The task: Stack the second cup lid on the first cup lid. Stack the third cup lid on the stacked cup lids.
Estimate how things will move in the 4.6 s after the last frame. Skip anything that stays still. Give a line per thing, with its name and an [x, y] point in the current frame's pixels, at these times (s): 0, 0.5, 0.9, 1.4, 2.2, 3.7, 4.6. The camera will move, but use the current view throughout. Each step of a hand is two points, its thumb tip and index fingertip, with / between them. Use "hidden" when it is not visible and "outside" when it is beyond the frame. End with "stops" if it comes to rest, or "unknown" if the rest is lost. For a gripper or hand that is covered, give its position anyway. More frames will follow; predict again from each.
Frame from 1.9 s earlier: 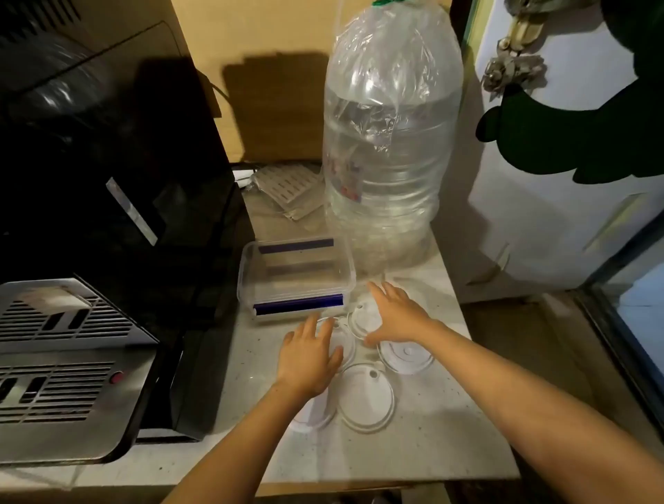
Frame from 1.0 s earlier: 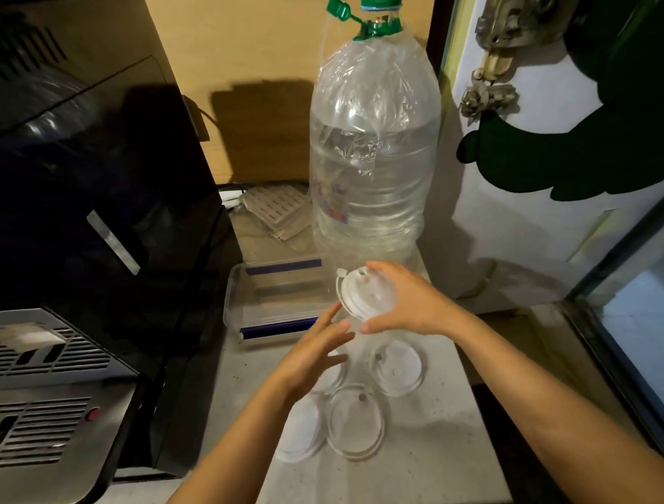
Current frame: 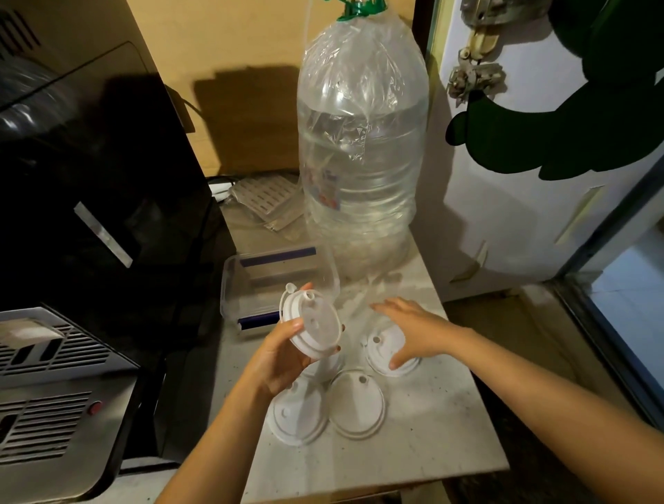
white plastic cup lid: [312, 323] [311, 334] [312, 332] [313, 310] [297, 335] [297, 369] [286, 347]
white plastic cup lid: [391, 350] [388, 351] [384, 314] [329, 308] [310, 334] [306, 367] [293, 346]
white plastic cup lid: [356, 403] [356, 403] [356, 403] [356, 403] [356, 403] [347, 347] [305, 343]
left hand: [311, 326]/[325, 285] [311, 341]/[321, 299] [316, 343]/[321, 295] [334, 333]/[332, 271] [321, 347]/[317, 298] [301, 368]/[318, 328] [294, 347]/[319, 330]
right hand: [385, 364]/[369, 296] [389, 372]/[374, 322] [376, 339]/[377, 282] [317, 319]/[323, 265] [306, 361]/[297, 296] [337, 384]/[335, 305] [316, 380]/[289, 309]

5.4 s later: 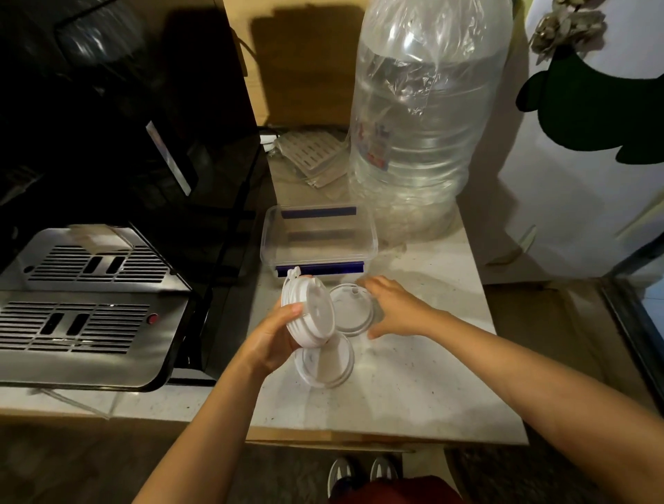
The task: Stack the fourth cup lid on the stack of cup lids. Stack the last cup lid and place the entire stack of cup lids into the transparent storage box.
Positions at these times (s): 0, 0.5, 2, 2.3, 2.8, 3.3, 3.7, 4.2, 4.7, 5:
white plastic cup lid: [298, 313] [284, 324] [319, 273] [316, 275] [305, 275] [280, 318] [266, 331] [273, 312] [311, 270] [318, 249]
white plastic cup lid: [304, 312] [290, 323] [326, 272] [323, 274] [312, 274] [286, 317] [272, 331] [279, 310] [318, 268] [324, 248]
white plastic cup lid: [313, 310] [300, 322] [332, 270] [329, 272] [318, 273] [292, 317] [277, 332] [284, 310] [324, 266] [331, 244]
white plastic cup lid: [350, 309] [336, 315] [343, 266] [338, 268] [327, 270] [298, 322] [282, 341] [289, 313] [329, 260] [339, 232]
white plastic cup lid: [325, 360] [325, 360] [325, 360] [325, 360] [325, 360] [320, 362] [316, 362] [357, 298] [346, 263] [347, 243]
left hand: [308, 312]/[317, 287] [296, 325]/[304, 295] [328, 268]/[354, 248] [332, 270]/[353, 253] [326, 272]/[341, 251] [293, 321]/[300, 290] [278, 336]/[290, 304] [283, 314]/[296, 286] [322, 265]/[344, 250] [332, 237]/[353, 226]
right hand: [364, 336]/[353, 279] [347, 340]/[324, 288] [352, 296]/[322, 252] [350, 292]/[316, 260] [341, 295]/[312, 250] [318, 377]/[326, 324] [313, 383]/[320, 330] [349, 324]/[360, 267] [340, 297]/[342, 226] [342, 281]/[340, 211]

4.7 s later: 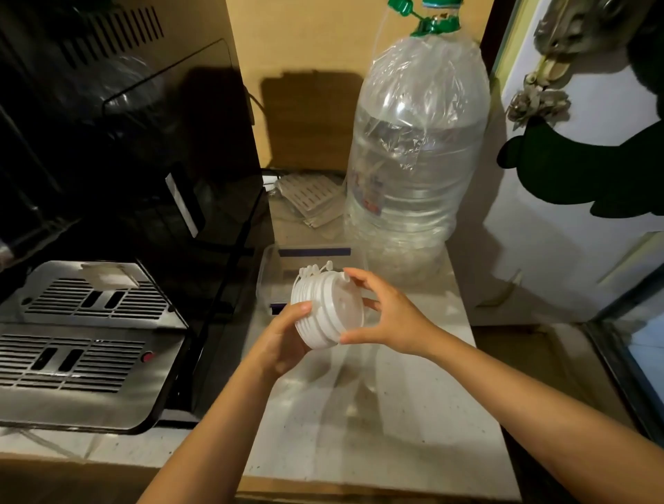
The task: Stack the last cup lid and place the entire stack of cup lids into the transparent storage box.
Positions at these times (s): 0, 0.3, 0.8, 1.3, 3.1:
white plastic cup lid: [307, 312] [314, 292] [320, 255] [338, 249] [320, 290]
white plastic cup lid: [313, 311] [320, 291] [324, 254] [340, 247] [320, 288]
white plastic cup lid: [320, 310] [326, 290] [327, 254] [343, 244] [320, 285]
white plastic cup lid: [326, 309] [332, 289] [331, 254] [345, 241] [319, 283]
white plastic cup lid: [340, 307] [342, 287] [338, 251] [348, 235] [320, 278]
left hand: [318, 309]/[339, 292] [328, 283]/[348, 270] [312, 244]/[344, 235] [321, 222]/[335, 226] [321, 291]/[314, 274]
right hand: [334, 339]/[337, 269] [336, 323]/[336, 256] [332, 293]/[330, 218] [338, 270]/[343, 206] [333, 291]/[331, 263]

